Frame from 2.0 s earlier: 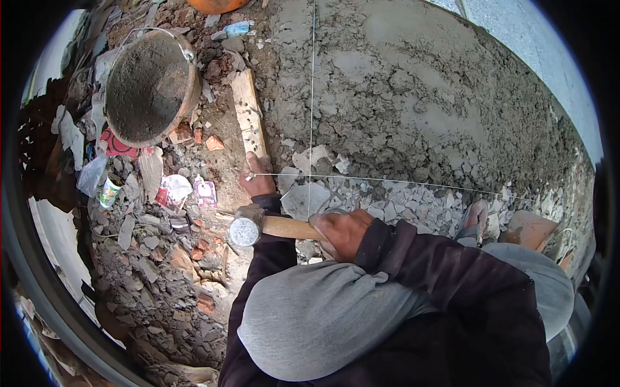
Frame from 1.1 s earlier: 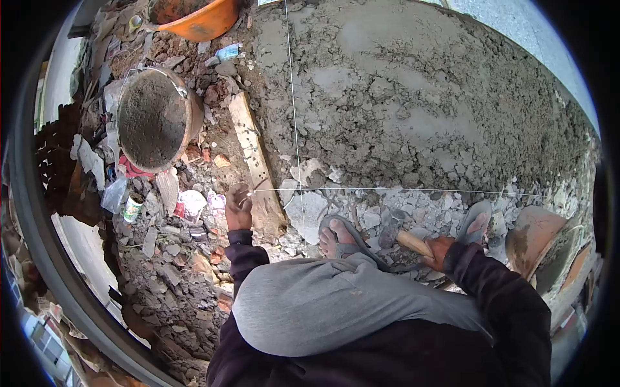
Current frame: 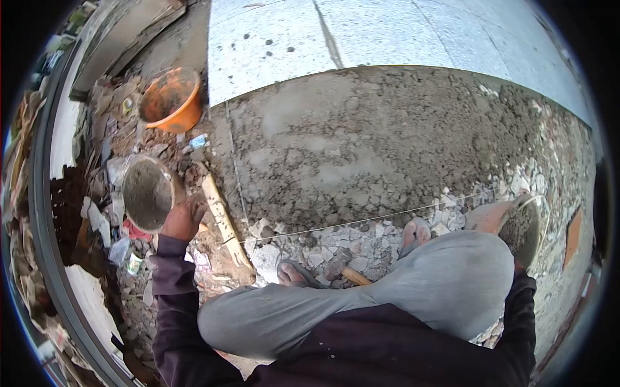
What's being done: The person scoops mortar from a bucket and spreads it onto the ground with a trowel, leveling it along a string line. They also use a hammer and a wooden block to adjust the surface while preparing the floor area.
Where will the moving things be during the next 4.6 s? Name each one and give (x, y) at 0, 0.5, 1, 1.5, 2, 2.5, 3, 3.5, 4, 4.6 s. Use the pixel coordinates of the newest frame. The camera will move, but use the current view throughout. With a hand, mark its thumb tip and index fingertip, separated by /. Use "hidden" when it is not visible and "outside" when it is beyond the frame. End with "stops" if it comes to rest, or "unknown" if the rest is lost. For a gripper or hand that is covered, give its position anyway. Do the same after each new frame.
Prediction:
steel trowel with wooden handle: hidden (531, 250) (522, 238) (511, 268) (485, 185) (292, 215) (291, 220) (277, 184) (547, 231) (507, 249)
left hand: (203, 207)/(199, 197) (380, 190)/(380, 178) (324, 195)/(319, 181) (280, 182)/(278, 167) (177, 286)/(162, 269) (137, 304)/(128, 293) (138, 331)/(125, 313) (138, 312)/(123, 295) (174, 271)/(166, 248) (231, 196)/(219, 184)
right hand: (501, 263)/(506, 261) (535, 271)/(536, 269) (522, 259)/(521, 258) (511, 297)/(512, 294) (491, 214)/(494, 203) (301, 233)/(304, 235) (319, 223)/(313, 210) (296, 179)/(303, 173) (561, 255)/(562, 253) (518, 261)/(517, 259)

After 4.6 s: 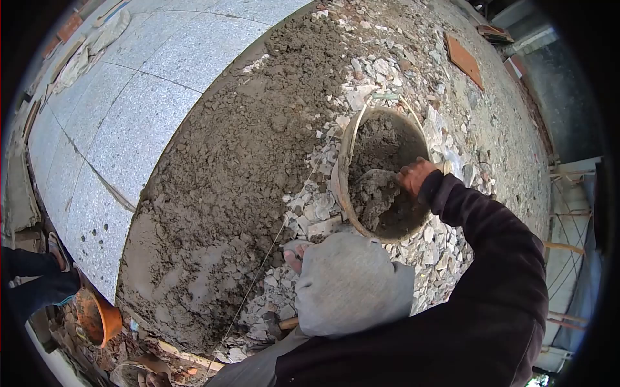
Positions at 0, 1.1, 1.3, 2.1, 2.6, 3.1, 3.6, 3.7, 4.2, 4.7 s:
steel trowel with wooden handle: (384, 184) (387, 167) (249, 225) (181, 356) (146, 312) (138, 307) (131, 298) (129, 306) (177, 330) (192, 326)
left hand: (151, 378)/(144, 374) outside outside (163, 357)/(169, 346) (168, 349)/(167, 340) (166, 354)/(166, 343) (166, 354)/(167, 343) (166, 354)/(167, 343) (169, 350)/(169, 336) (165, 360)/(166, 344)
right hand: (408, 181)/(406, 178) (418, 186)/(424, 184) (285, 237)/(276, 230) (197, 358)/(195, 351) (149, 305)/(147, 297) (135, 296)/(134, 291) (133, 295)/(132, 284) (131, 304)/(135, 295) (183, 330)/(185, 319) (199, 320)/(196, 310)

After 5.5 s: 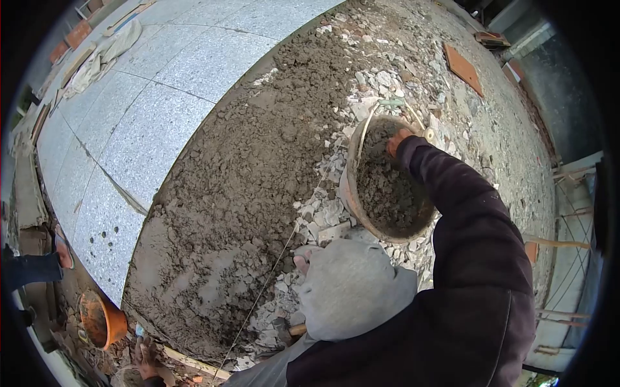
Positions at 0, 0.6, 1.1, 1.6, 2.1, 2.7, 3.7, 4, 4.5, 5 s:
steel trowel with wooden handle: (389, 160) (393, 210) (401, 207) (333, 201) (181, 343) (212, 336) (190, 327) (192, 329) (233, 288) (200, 342)
left hand: (141, 345)/(137, 338) (156, 333)/(150, 323) (160, 334)/(156, 327) (154, 347)/(149, 345) (148, 355)/(146, 351) (138, 361)/(134, 359) (128, 337)/(122, 332) (124, 322)/(118, 314) (126, 305)/(122, 295) (122, 332)/(114, 324)
right hand: (397, 149)/(400, 151) (408, 221)/(409, 214) (424, 225)/(424, 223) (362, 211)/(350, 204) (192, 351)/(191, 345) (213, 330)/(222, 322) (200, 325)/(207, 316) (209, 335)/(213, 335) (249, 302)/(248, 292) (221, 341)/(215, 333)

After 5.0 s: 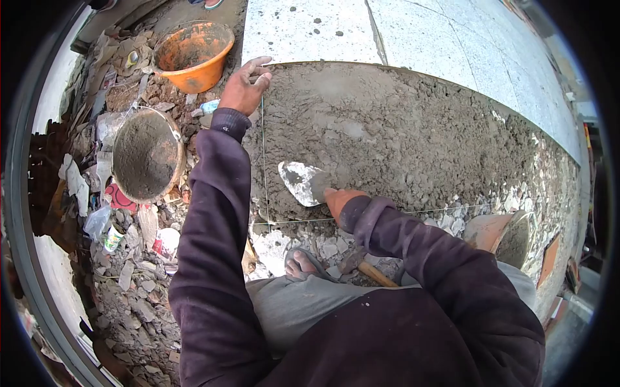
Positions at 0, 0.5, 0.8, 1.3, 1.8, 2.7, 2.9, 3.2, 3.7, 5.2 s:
steel trowel with wooden handle: (309, 185) (466, 183) (547, 248) (506, 241) (497, 243) (508, 257) (519, 255) (517, 193) (466, 85) (288, 85)
mortar bucket with pale handle: (501, 239) (501, 239) (501, 239) (501, 239) (537, 249) (529, 234) (515, 235) stops
left hand: (269, 76)/(269, 60) (294, 70)/(291, 53) (341, 76)/(335, 65) (418, 134)/(415, 125) (502, 245)/(509, 217) (495, 239)/(496, 219) (459, 207)/(460, 195) (403, 145)/(392, 133) (250, 162)/(241, 141) (246, 94)/(243, 95)
right hand: (339, 208)/(336, 196) (494, 196)/(493, 189) (548, 276)/(550, 271) (505, 246)/(506, 248) (490, 263)/(491, 260) (496, 284)/(498, 285) (509, 282)/(513, 285) (513, 221)/(516, 220) (506, 139)/(500, 135) (304, 91)/(310, 85)

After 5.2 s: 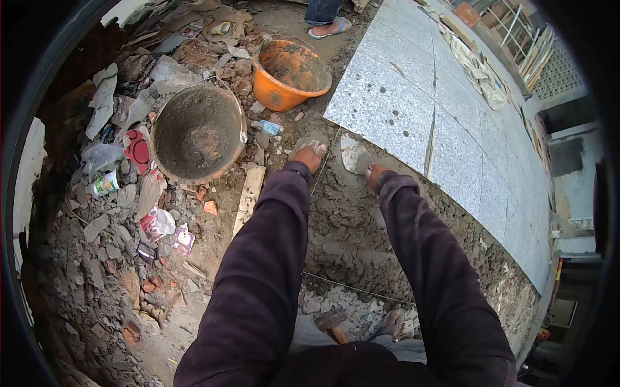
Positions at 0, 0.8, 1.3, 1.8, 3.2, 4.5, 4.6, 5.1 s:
steel trowel with wooden handle: (356, 158) (395, 180) (339, 236) (363, 267) (492, 353) (439, 363) (443, 365) (472, 354)
mortar bucket with pale handle: (471, 335) (471, 335) (471, 335) (471, 335) (471, 335) (458, 349) (458, 348) (447, 339)
left hand: (325, 146)/(316, 143) (319, 142)/(307, 143) (324, 144)/(309, 142) (294, 160)/(280, 145) (429, 194)/(435, 176) (446, 355)/(452, 337) (449, 354)/(456, 336) (431, 336)/(431, 327)
right hand: (367, 171)/(371, 167) (398, 196)/(399, 190) (353, 255)/(354, 246) (377, 285)/(375, 281) (494, 366)/(493, 368) (435, 371)/(435, 369) (440, 374)/(440, 373) (469, 367)/(471, 362)

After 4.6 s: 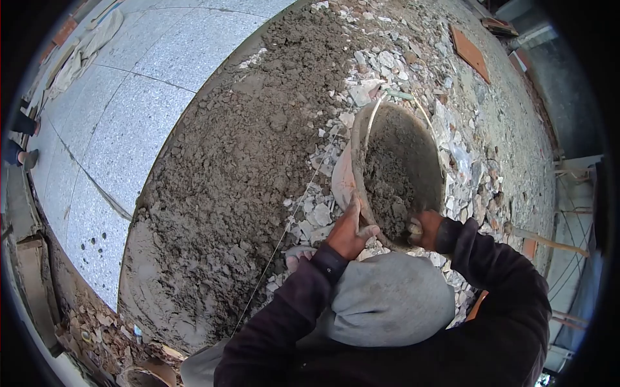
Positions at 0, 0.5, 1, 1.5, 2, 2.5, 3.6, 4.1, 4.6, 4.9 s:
steel trowel with wooden handle: (404, 221) (390, 215) (190, 331) (212, 349) (209, 333) (205, 336) (216, 323) (253, 232) (384, 141) (379, 173)
mortar bucket with pale handle: (391, 174) (374, 177) (374, 177) (374, 177) (374, 177) (374, 177) (374, 177) (374, 177) (374, 177) (388, 179)
left hand: (377, 228)/(353, 192) (321, 259)/(312, 244) (238, 333)/(241, 323) (229, 352)/(228, 336) (231, 344)/(229, 330) (238, 333)/(233, 317) (233, 342)/(231, 322) (237, 334)/(244, 322) (338, 260)/(317, 234) (370, 241)/(341, 201)
right hand: (413, 238)/(414, 230) (414, 242)/(409, 227) (205, 335)/(202, 327) (205, 334)/(210, 329) (203, 319)/(204, 315) (201, 327)/(195, 324) (217, 320)/(213, 311) (299, 216)/(291, 205) (406, 137)/(407, 137) (400, 176)/(396, 171)

